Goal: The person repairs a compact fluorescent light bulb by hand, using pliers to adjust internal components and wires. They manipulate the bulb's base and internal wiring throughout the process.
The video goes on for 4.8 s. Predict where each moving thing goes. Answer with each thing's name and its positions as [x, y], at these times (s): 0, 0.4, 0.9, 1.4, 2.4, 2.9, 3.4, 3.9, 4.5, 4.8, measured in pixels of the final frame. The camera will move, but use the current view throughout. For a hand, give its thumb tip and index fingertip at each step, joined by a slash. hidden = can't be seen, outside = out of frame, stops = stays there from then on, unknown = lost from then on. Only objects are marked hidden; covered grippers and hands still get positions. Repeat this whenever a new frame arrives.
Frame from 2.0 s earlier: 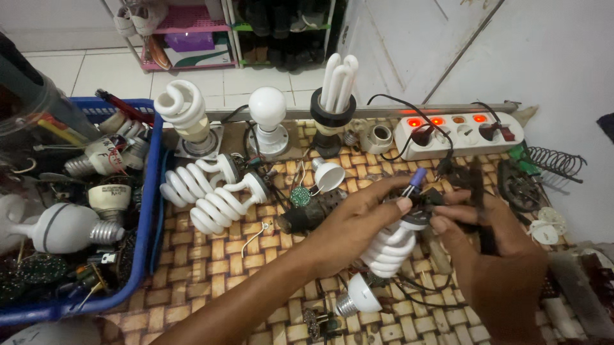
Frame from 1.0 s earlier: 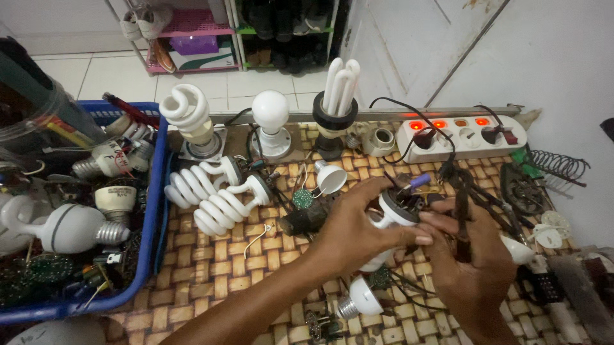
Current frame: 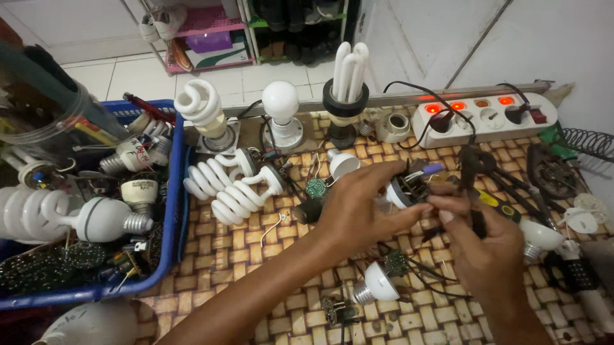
black-handled pliers: [471, 194] [468, 198] [442, 198] [436, 189] [456, 187] [415, 192] [448, 175] [428, 190] [432, 184] [448, 177]
left hand: [423, 210]/[407, 163] [415, 205]/[404, 162] [411, 205]/[405, 163] [404, 212]/[403, 167] [417, 195]/[399, 158] [403, 206]/[396, 162] [417, 199]/[401, 161] [408, 202]/[402, 166] [407, 208]/[397, 163] [408, 199]/[390, 161]
right hand: [445, 215]/[433, 206] [440, 210]/[433, 197] [417, 201]/[421, 193] [425, 197]/[420, 192] [428, 195]/[432, 185] [411, 192]/[418, 188] [425, 187]/[423, 181] [415, 198]/[417, 188] [418, 201]/[417, 194] [427, 199]/[429, 193]

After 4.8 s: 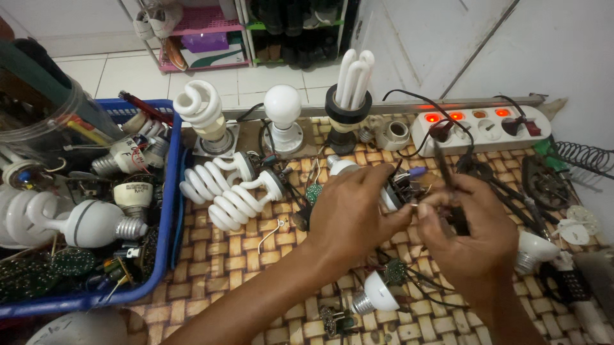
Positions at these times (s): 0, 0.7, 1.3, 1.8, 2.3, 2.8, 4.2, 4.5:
black-handled pliers: [449, 187] [490, 208] [421, 190] [420, 180] [480, 160] [466, 162] [434, 212] [434, 213]
left hand: [408, 207]/[391, 170] [412, 206]/[393, 174] [399, 201]/[391, 174] [407, 199]/[395, 167] [417, 204]/[397, 161] [429, 222]/[412, 163] [401, 199]/[392, 156] [403, 198]/[393, 158]
right hand: [428, 208]/[430, 203] [462, 213]/[464, 207] [408, 192]/[409, 187] [419, 201]/[411, 185] [446, 184]/[446, 180] [435, 196]/[437, 180] [429, 226]/[437, 214] [429, 227]/[443, 225]

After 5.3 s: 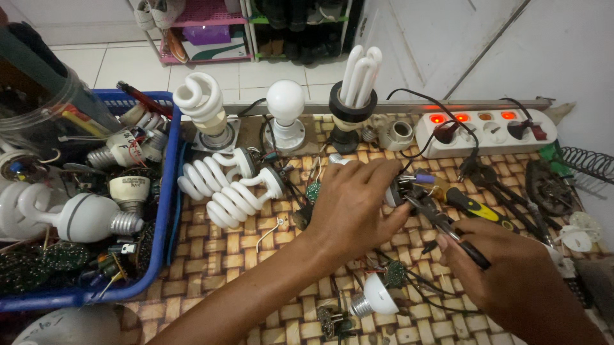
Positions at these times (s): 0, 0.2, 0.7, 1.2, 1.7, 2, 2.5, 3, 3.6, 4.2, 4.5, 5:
white spiral CFL bulb with exposed circuit: [393, 193] [392, 191] [387, 185] [384, 194] [382, 205] [386, 208] [391, 206] [396, 191] [399, 198] [385, 184] [380, 179] [382, 184]
black-handled pliers: [445, 227] [443, 226] [434, 211] [440, 211] [445, 223] [453, 226] [453, 232] [448, 224] [458, 212] [402, 174] [436, 172] [407, 178]
left hand: [405, 209]/[400, 167] [402, 203]/[397, 163] [396, 196]/[387, 154] [396, 209]/[394, 170] [394, 220]/[409, 185] [394, 230]/[409, 189] [407, 226]/[424, 181] [412, 206]/[416, 167] [427, 211]/[417, 169] [397, 197]/[395, 159] [405, 190]/[392, 146] [390, 195]/[387, 163]
right hand: [445, 250]/[451, 238] [441, 254]/[452, 233] [443, 245]/[464, 234] [470, 224]/[473, 212] [453, 242]/[459, 227] [452, 233]/[472, 273] [459, 231]/[491, 281] [466, 222]/[497, 265] [431, 230]/[449, 204] [405, 190]/[411, 181] [415, 183]/[418, 171] [399, 178]/[407, 178]

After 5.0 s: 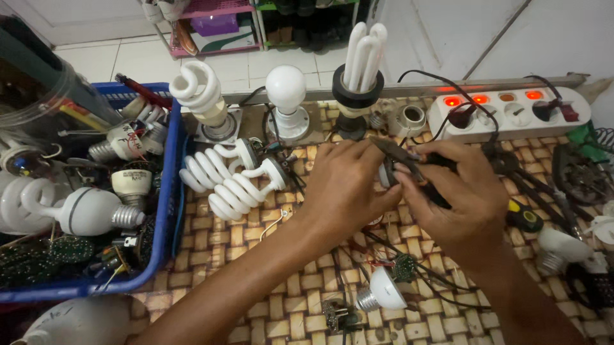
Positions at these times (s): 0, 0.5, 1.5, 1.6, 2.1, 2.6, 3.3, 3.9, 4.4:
white spiral CFL bulb with exposed circuit: [387, 173] [388, 175] [385, 168] [389, 166] [383, 167] [356, 167] [346, 170] [383, 165] [383, 174]
black-handled pliers: [413, 167] [431, 158] [407, 153] [412, 152] [404, 168] [414, 153] [408, 164] [470, 146] [400, 169]
left hand: [396, 185]/[392, 151] [404, 183]/[394, 143] [396, 172]/[380, 146] [395, 167]/[385, 143] [388, 175]/[371, 156] [379, 149]/[382, 138] [382, 156]/[384, 159] [408, 177]/[390, 135] [399, 180]/[391, 143]
right hand: [403, 167]/[413, 166] [417, 162]/[421, 160] [408, 166]/[413, 161] [409, 168]/[418, 163] [399, 175]/[402, 166] [408, 174]/[414, 169] [410, 165]/[411, 163] [454, 158]/[447, 140] [406, 174]/[403, 162]

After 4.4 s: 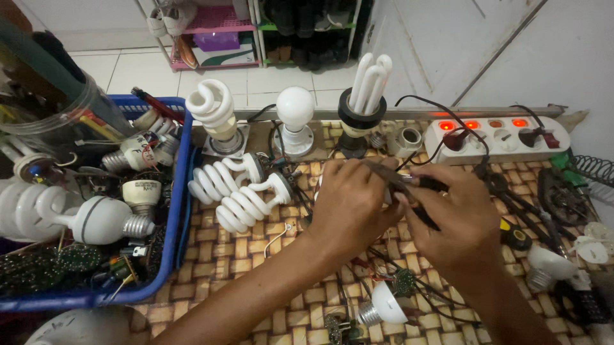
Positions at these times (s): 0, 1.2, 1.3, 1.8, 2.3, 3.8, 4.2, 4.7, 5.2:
white spiral CFL bulb with exposed circuit: [387, 192] [370, 185] [360, 182] [361, 181] [390, 197] [395, 202] [394, 206] [393, 208] [394, 214]
black-handled pliers: [404, 187] [429, 179] [413, 175] [410, 173] [403, 186] [462, 237] [443, 238] [438, 239] [448, 240]
left hand: [401, 198]/[395, 163] [405, 195]/[397, 164] [399, 181]/[388, 170] [392, 174]/[382, 177] [406, 211]/[408, 172] [407, 220]/[414, 184] [404, 226]/[412, 183] [406, 226]/[412, 186] [408, 234]/[422, 189]
right hand: [408, 192]/[406, 181] [412, 187]/[414, 177] [404, 188]/[412, 182] [407, 192]/[405, 181] [410, 200]/[411, 187] [476, 247]/[460, 232] [451, 255]/[431, 258] [448, 255]/[427, 268] [455, 251]/[447, 280]

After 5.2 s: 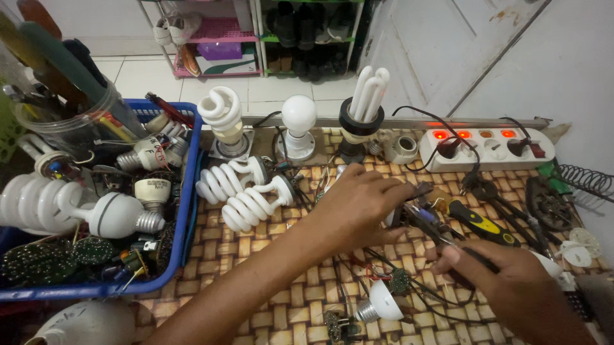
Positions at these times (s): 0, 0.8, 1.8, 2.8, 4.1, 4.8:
white spiral CFL bulb with exposed circuit: [391, 215] [390, 209] [387, 211] [389, 184] [392, 195] [389, 203]
black-handled pliers: [441, 240] [431, 239] [440, 234] [435, 234] [421, 246] [421, 246]
left hand: [405, 234]/[417, 191] [401, 223]/[401, 184] [394, 230]/[387, 203] [415, 218]/[409, 160] [410, 214]/[407, 165] [401, 223]/[404, 190]
right hand: [448, 250]/[441, 278] [433, 254]/[429, 257] [439, 262]/[446, 232] [424, 240]/[428, 226] [420, 207]/[415, 192] [429, 201]/[416, 200]

